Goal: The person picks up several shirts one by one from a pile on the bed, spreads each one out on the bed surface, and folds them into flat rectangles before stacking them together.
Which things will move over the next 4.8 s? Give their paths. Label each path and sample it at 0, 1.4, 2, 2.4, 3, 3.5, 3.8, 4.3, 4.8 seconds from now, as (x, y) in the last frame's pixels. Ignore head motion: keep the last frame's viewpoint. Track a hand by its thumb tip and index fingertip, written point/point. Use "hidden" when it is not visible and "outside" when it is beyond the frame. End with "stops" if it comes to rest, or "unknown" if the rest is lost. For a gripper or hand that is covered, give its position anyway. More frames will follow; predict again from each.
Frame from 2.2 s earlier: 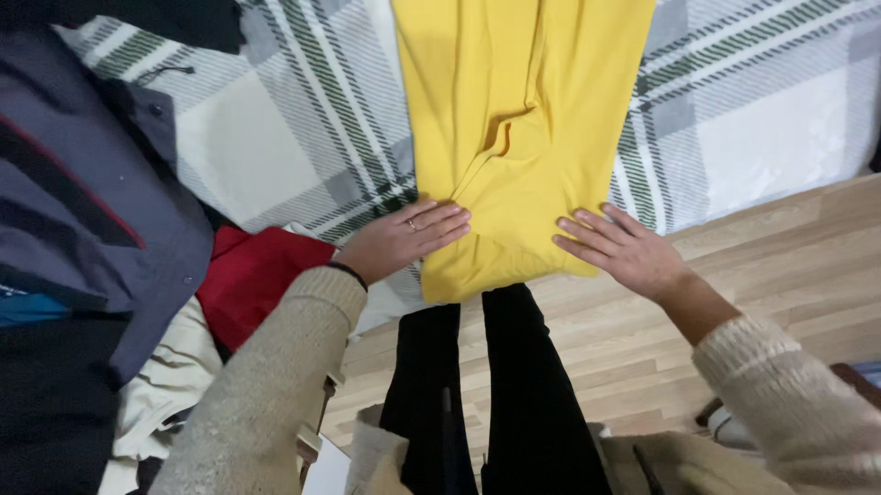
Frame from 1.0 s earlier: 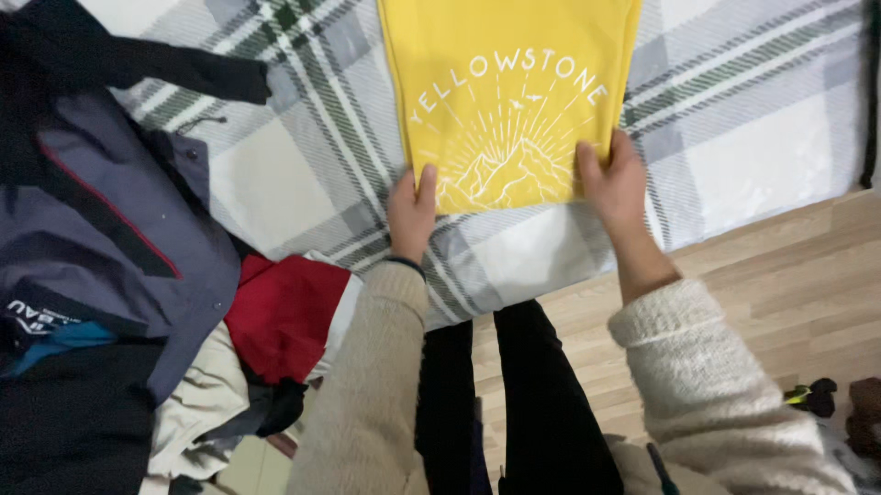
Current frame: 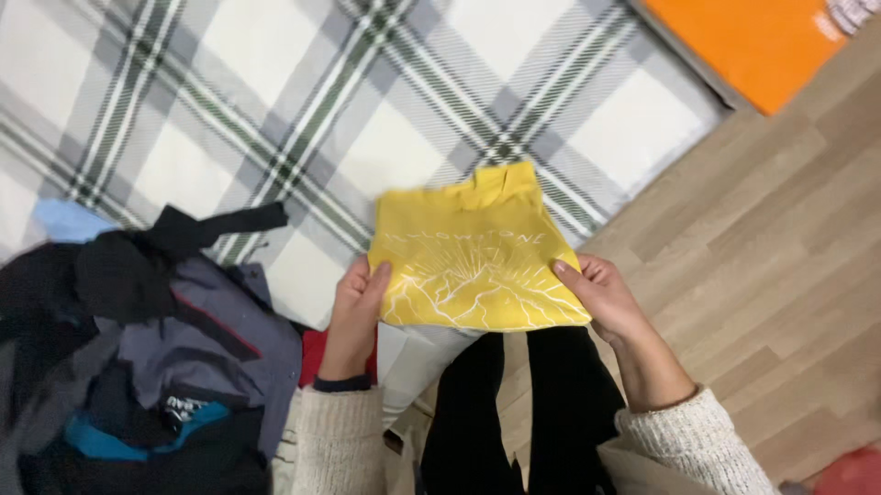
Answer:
yellow Yellowstone T-shirt: (475, 254) outside outside outside stops
left hand: (389, 258)/(400, 253) outside outside (492, 187)/(495, 189) (348, 398)/(357, 387) outside outside outside outside
right hand: (554, 262)/(551, 274) (768, 91)/(777, 88) (749, 114)/(760, 111) (635, 185)/(642, 193) (515, 293)/(511, 284) (438, 364)/(438, 349) (436, 367)/(436, 350) (385, 406)/(382, 387) outside

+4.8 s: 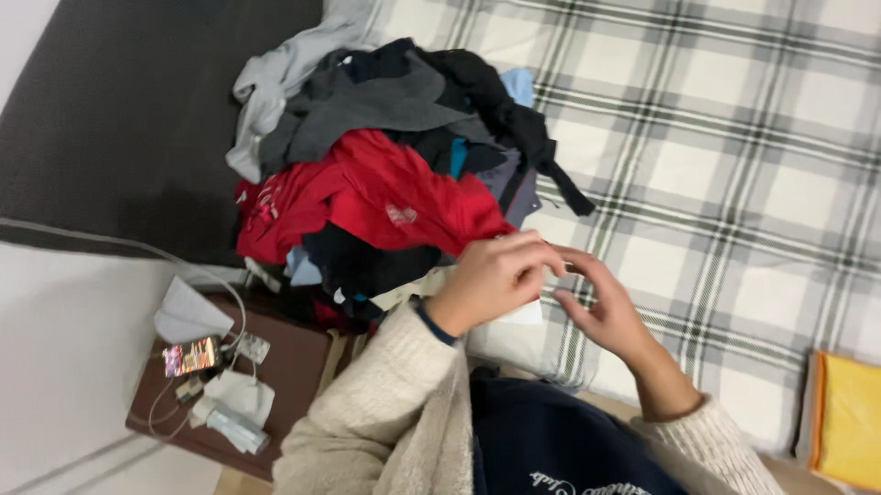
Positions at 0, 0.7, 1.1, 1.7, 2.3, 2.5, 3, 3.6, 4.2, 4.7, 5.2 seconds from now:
red T-shirt with white festival logo: (406, 199) (746, 338) (802, 334) (799, 338) (815, 322) (824, 319) (860, 320) (862, 308) outside (720, 269) (632, 304)
left hand: (543, 269)/(561, 272) (757, 264)/(784, 266) (748, 228)/(790, 218) (729, 244)/(714, 231) (722, 200)/(728, 203) (743, 209)/(765, 211) (791, 221)/(802, 225) (823, 199)/(830, 207) outside (659, 316)/(659, 316) (556, 364)/(554, 359)
right hand: (553, 291)/(552, 259) (769, 329)/(771, 318) outside outside outside outside outside outside outside (713, 364)/(701, 348) (605, 410)/(602, 406)

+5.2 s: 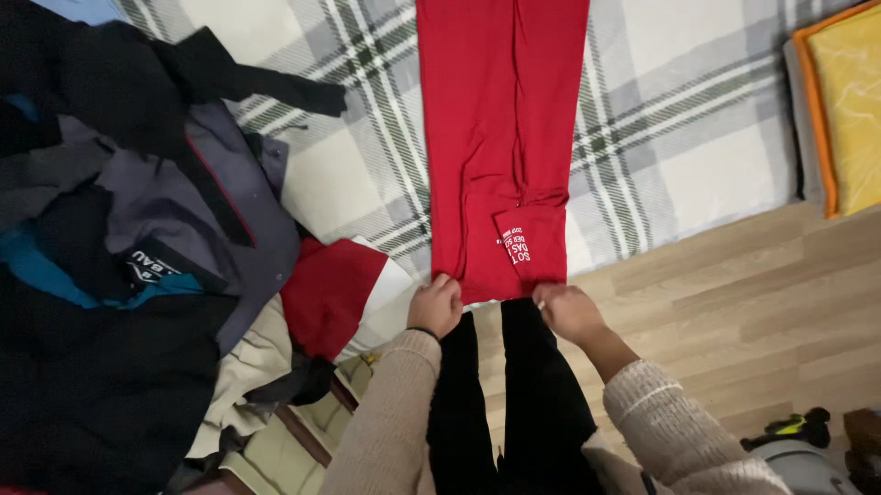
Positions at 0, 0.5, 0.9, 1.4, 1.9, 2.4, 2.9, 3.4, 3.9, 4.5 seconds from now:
red T-shirt with white festival logo: (500, 151) (495, 166) (501, 169) (498, 173) (502, 181) (500, 185) (497, 183) (498, 191) (497, 201) (493, 154)
left hand: (460, 301)/(455, 298) (478, 219)/(464, 204) (481, 213)/(473, 213) (478, 216)/(464, 203) (510, 250)/(508, 245) (509, 266)/(514, 258) (446, 267)/(438, 251) (436, 268)/(459, 258) (454, 310)/(458, 303) (447, 172)/(433, 170)
right hand: (542, 308)/(539, 302) (516, 231)/(522, 227) (618, 255)/(616, 256) (633, 252)/(634, 254) (649, 250)/(654, 250) (614, 259)/(618, 254) (532, 278)/(518, 264) (551, 274)/(515, 256) (547, 299)/(532, 285) (546, 169)/(549, 162)

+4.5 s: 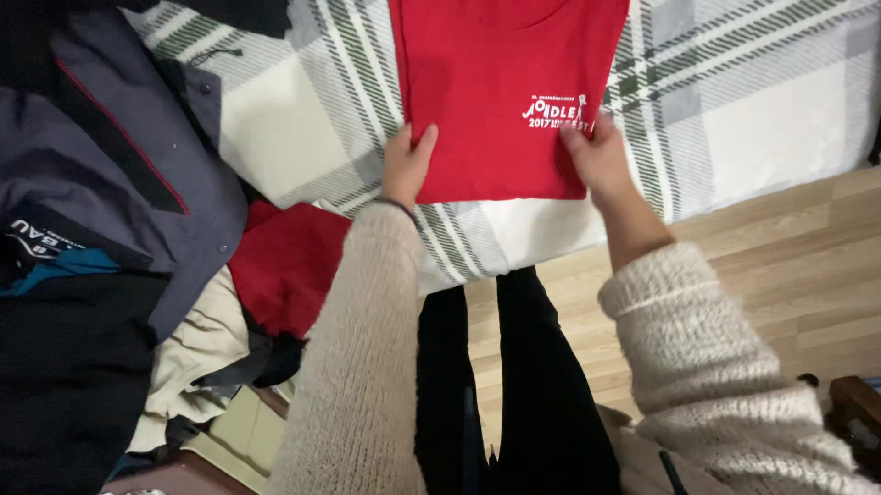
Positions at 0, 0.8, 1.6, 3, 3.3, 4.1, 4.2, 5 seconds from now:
red T-shirt with white festival logo: (498, 96) (505, 99) (701, 274) outside outside outside stops
left hand: (439, 119)/(422, 116) (437, 192)/(423, 187) (625, 181)/(621, 161) outside outside (797, 67)/(801, 54) (845, 40)/(856, 7) (393, 264)/(399, 247)
right hand: (565, 118)/(570, 109) (559, 194)/(571, 198) (781, 319)/(779, 299) outside outside outside outside (586, 235)/(570, 211)

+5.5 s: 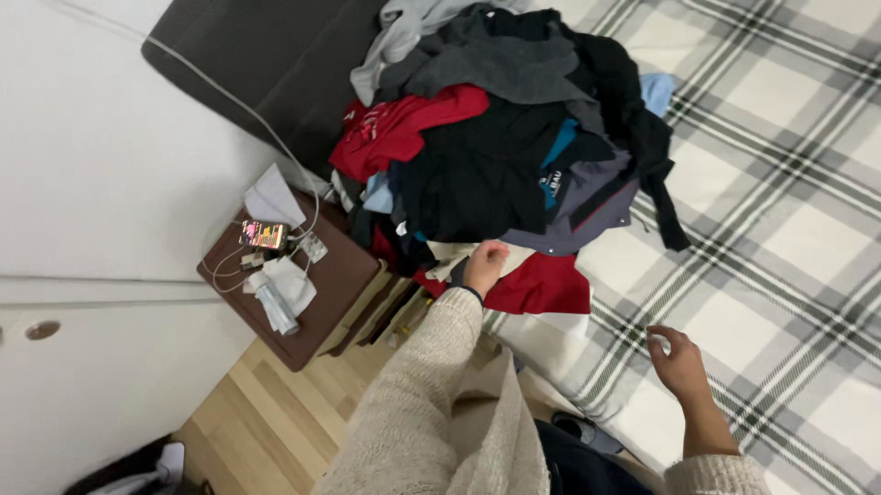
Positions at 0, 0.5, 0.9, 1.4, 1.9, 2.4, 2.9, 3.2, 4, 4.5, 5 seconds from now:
dark red T-shirt with graphic and TC sleeve: (392, 131) (392, 131) (391, 123) (407, 109) (502, 134) (555, 157) (675, 210) (753, 249) (879, 346) outside outside
left hand: (505, 248)/(507, 247) (432, 182)/(425, 162) (415, 149)/(411, 141) (462, 120)/(475, 124) (658, 213)/(668, 219) (681, 205)/(705, 190) (773, 271)/(797, 270) (811, 331)/(828, 312) (722, 245)/(722, 235) (789, 275)/(788, 265) (873, 209)/(838, 221)
right hand: (650, 338)/(649, 327) (623, 308)/(622, 297) (627, 307)/(623, 293) (637, 271)/(630, 257) (629, 223)/(647, 200) (823, 233)/(819, 227) outside outside outside outside outside

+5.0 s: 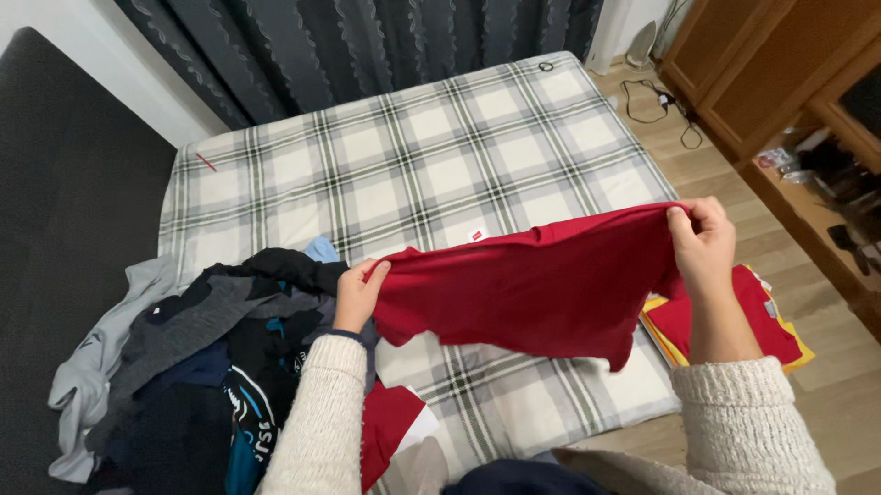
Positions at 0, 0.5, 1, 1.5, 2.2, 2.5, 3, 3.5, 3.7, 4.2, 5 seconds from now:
dark red T-shirt with graphic and TC sleeve: (530, 292) (517, 350) (515, 360) (530, 311) (532, 298) (543, 288) (531, 282) (541, 271) (541, 280) (523, 307) (513, 289)
left hand: (386, 263)/(386, 278) (525, 307)/(524, 310) (527, 340)/(537, 312) (432, 271)/(425, 268) (392, 259)/(395, 259) (416, 246)/(429, 242) (405, 251)/(432, 225) (443, 237)/(453, 249) (448, 245)/(450, 262) (463, 228)/(475, 237) (502, 346)/(506, 337)
right hand: (674, 211)/(667, 214) (514, 335)/(514, 307) (539, 328)/(517, 312) (641, 289)/(623, 269) (687, 268)/(672, 252) (704, 248)/(685, 232) (703, 242)/(687, 229) (656, 222)/(648, 231) (655, 224)/(644, 236) (602, 223)/(598, 235) (558, 339)/(544, 339)

